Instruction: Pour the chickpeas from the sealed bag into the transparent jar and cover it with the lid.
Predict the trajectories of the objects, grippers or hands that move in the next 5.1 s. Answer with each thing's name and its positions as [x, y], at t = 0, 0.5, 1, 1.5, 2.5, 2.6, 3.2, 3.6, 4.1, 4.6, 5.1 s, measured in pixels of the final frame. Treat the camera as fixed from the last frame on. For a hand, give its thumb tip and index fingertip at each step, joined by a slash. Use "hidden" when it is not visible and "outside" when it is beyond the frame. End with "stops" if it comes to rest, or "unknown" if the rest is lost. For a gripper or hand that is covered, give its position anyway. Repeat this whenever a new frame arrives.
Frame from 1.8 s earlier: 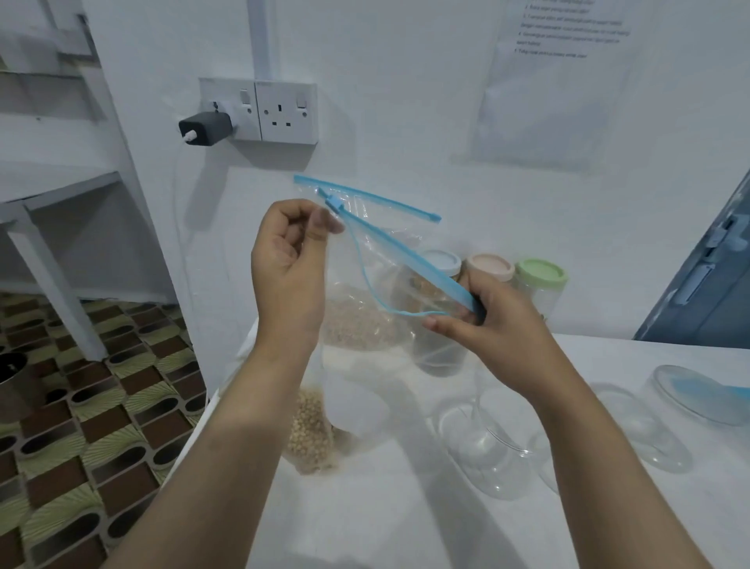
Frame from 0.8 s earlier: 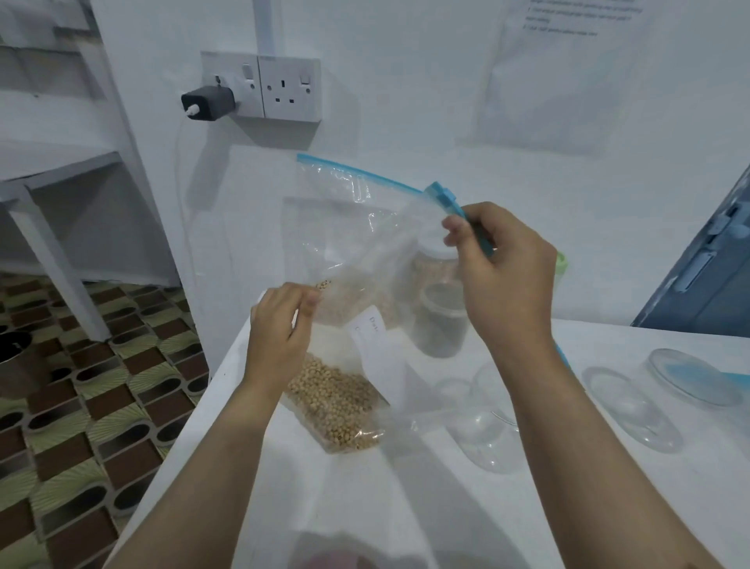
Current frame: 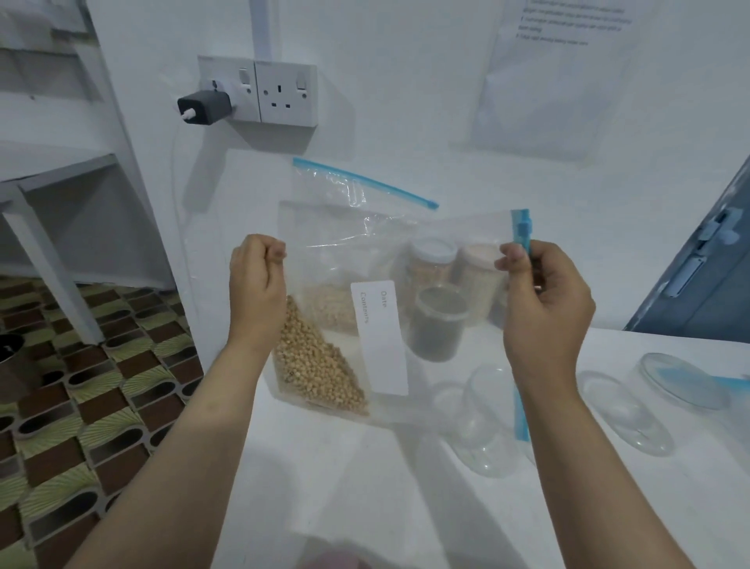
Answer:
clear zip bag with blue slider and white label (chickpea bag): [396, 317] [388, 334] [385, 335] [387, 344] [404, 272] [413, 272] [431, 279] [439, 279] [443, 271] [464, 273] [468, 268]
left hand: [271, 252]/[282, 254] [266, 273]/[260, 285] [251, 273]/[243, 284] [268, 306]/[273, 306] [262, 169]/[266, 162] [275, 163]/[276, 155] [302, 146]/[303, 136] [312, 144]/[312, 130] [330, 131]/[328, 120] [353, 118]/[352, 106] [363, 108]/[366, 95]
right hand: [516, 247]/[501, 260] [494, 250]/[476, 259] [502, 256]/[488, 262] [502, 264]/[485, 273] [575, 208]/[553, 212] [588, 223]/[567, 226] [610, 246]/[587, 249] [611, 248]/[587, 249] [603, 244]/[584, 245] [635, 279]/[618, 270] [637, 275]/[625, 265]

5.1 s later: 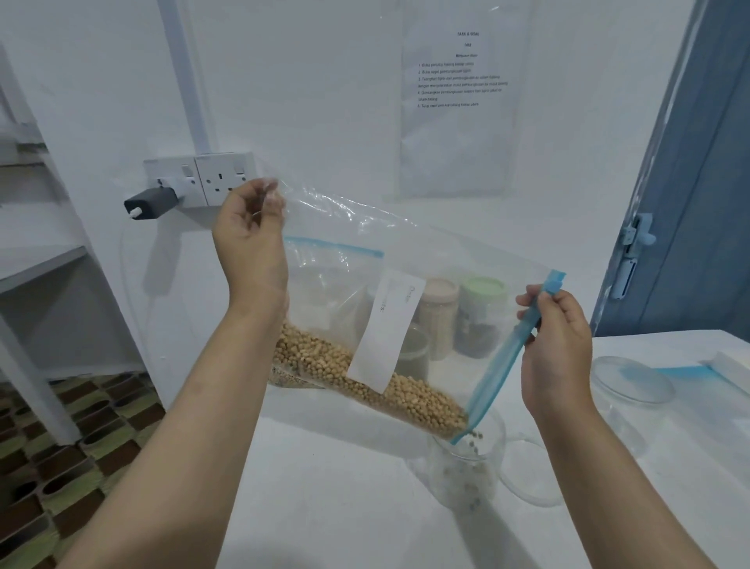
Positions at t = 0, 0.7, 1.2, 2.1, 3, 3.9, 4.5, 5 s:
clear zip bag with blue slider and white label (chickpea bag): [393, 314] [391, 316] [393, 318] [400, 315] [407, 318] stops
left hand: [275, 194]/[273, 186] [274, 194]/[273, 183] [277, 191]/[275, 180] [289, 182]/[288, 170] [300, 182]/[300, 169] [304, 187]/[304, 175] [304, 194]/[306, 185] [311, 228]/[317, 185]
right hand: [544, 295]/[528, 289] [544, 295]/[528, 288] [542, 296]/[531, 290] [544, 315]/[540, 301] [547, 298]/[551, 290] [471, 242]/[466, 247] [458, 243]/[450, 250] [463, 246]/[455, 251]

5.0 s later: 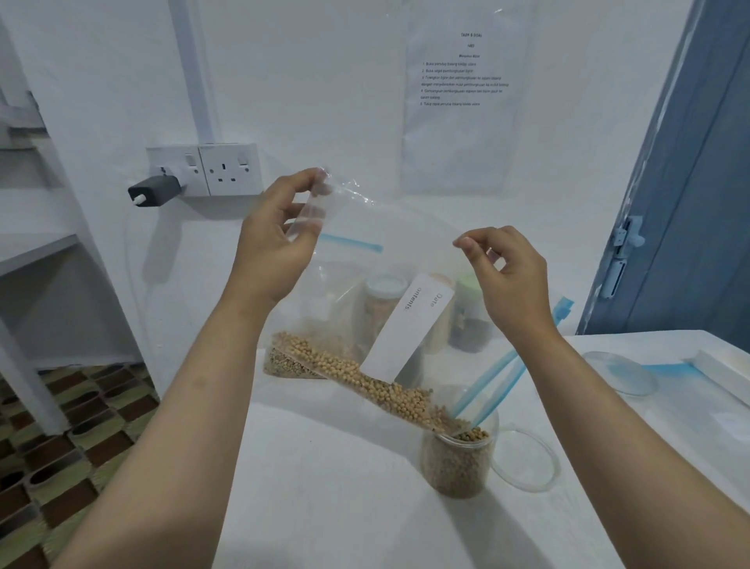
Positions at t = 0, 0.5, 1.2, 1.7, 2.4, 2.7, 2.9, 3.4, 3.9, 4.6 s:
clear zip bag with blue slider and white label (chickpea bag): [408, 311] [411, 300] [412, 302] [415, 304] [416, 302] [412, 300] [412, 294] [417, 289] stops
left hand: [318, 218]/[326, 176] [324, 199]/[329, 153] [320, 193]/[315, 195] [329, 249]/[315, 217] [304, 232]/[311, 230] [303, 219]/[310, 214] [307, 209]/[313, 205] [317, 199]/[316, 194] [321, 193]/[322, 198] [316, 184]/[317, 190]
right hand: [464, 239]/[456, 244] [475, 228]/[467, 232] [477, 228]/[468, 231] [478, 232]/[470, 235] [487, 238]/[477, 241] [489, 235]/[480, 237] [493, 233]/[481, 235] [500, 231]/[489, 233] [506, 230]/[493, 232] [506, 223]/[494, 226]

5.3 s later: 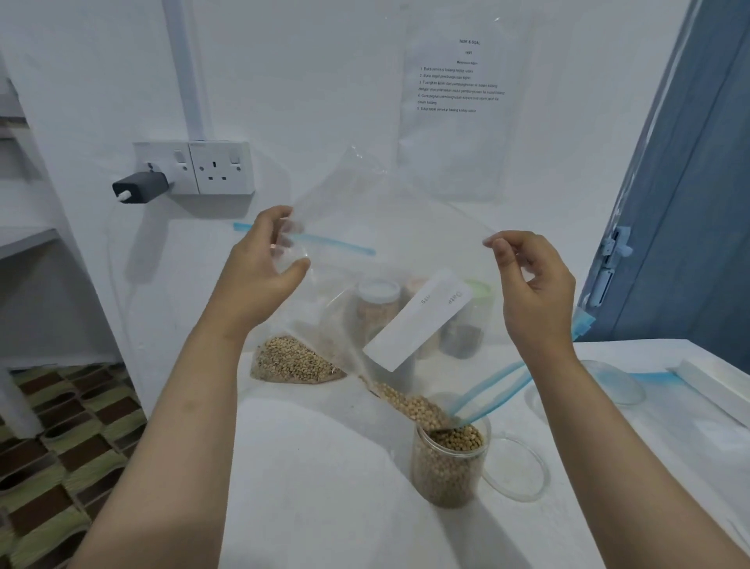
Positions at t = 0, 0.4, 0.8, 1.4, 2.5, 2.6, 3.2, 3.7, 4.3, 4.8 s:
clear zip bag with blue slider and white label (chickpea bag): [408, 299] [424, 312] [439, 307] [434, 285] [442, 283] [446, 283] [484, 275] [501, 271] [511, 273] [494, 265]
left hand: [308, 258]/[295, 211] [325, 287]/[298, 267] [339, 296]/[327, 264] [323, 251]/[302, 229] [338, 242]/[303, 214] [348, 248]/[308, 229] [411, 280]/[408, 275] [435, 269]/[432, 265] [440, 269]/[438, 268] [414, 266]/[417, 268]
right hand: [501, 240]/[486, 244] [509, 245]/[494, 249] [546, 249]/[530, 251] [550, 243]/[534, 248] [566, 253]/[552, 255] [566, 258]/[553, 260] [607, 274]/[590, 278] [622, 273]/[606, 276] [621, 284]/[605, 287] [601, 272]/[587, 276]

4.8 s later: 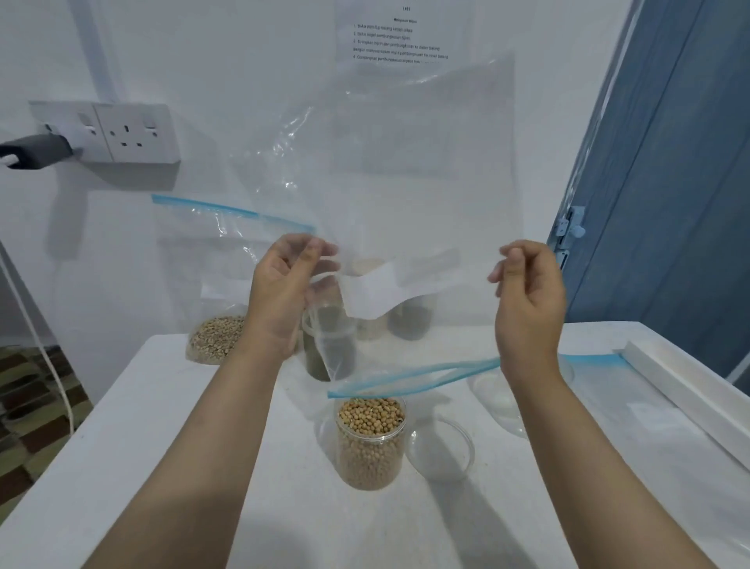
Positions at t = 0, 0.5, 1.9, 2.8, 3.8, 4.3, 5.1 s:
clear zip bag with blue slider and white label (chickpea bag): [401, 241] [324, 231] [242, 383] [282, 319] [220, 428] [231, 435] [472, 389]
left hand: [318, 240]/[319, 243] [192, 213]/[187, 216] [129, 398]/[126, 402] [100, 335]/[98, 341] [104, 454]/[105, 432] [96, 447]/[92, 445] [353, 373]/[363, 358]
right hand: [512, 249]/[497, 253] [428, 178]/[415, 178] [346, 366]/[329, 355] [417, 266]/[410, 263] [347, 328]/[333, 327] [294, 383]/[330, 344] [547, 306]/[548, 225]

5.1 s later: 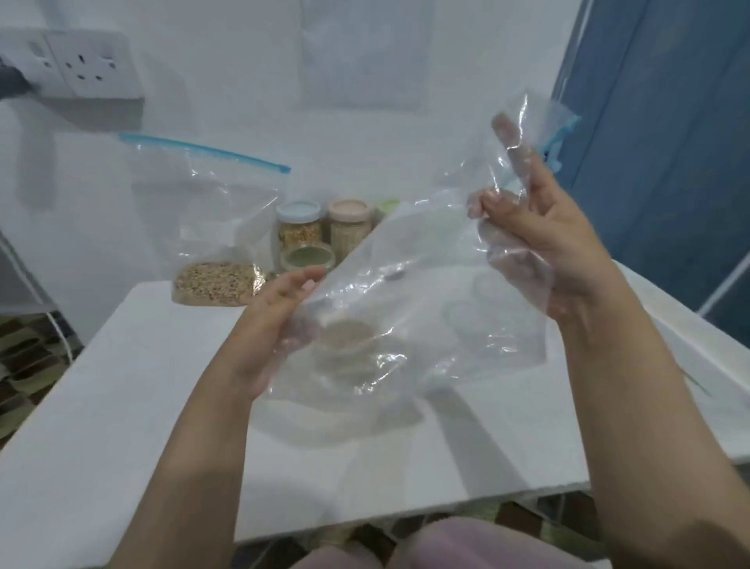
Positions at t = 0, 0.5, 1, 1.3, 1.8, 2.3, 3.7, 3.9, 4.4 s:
clear zip bag with blue slider and white label (chickpea bag): [422, 287] [627, 271] [676, 327] [672, 353] [660, 357] [693, 355] [671, 364] [680, 365] [670, 364]
long white cardboard box tray: [686, 328] [686, 328] [686, 328] [686, 328] [686, 328] [686, 328] outside [713, 263] [672, 352]
left hand: [317, 284]/[327, 272] [528, 279]/[531, 237] [597, 283]/[593, 248] [592, 319]/[573, 288] [606, 344]/[578, 328] [617, 354]/[594, 344] [668, 377]/[594, 353] [685, 374]/[612, 345] [691, 395]/[614, 361]
right hand: [480, 196]/[487, 123] [723, 253]/outside outside/[747, 237] [737, 295]/[719, 265] [715, 307]/[696, 299] outside outside outside outside/[723, 356]

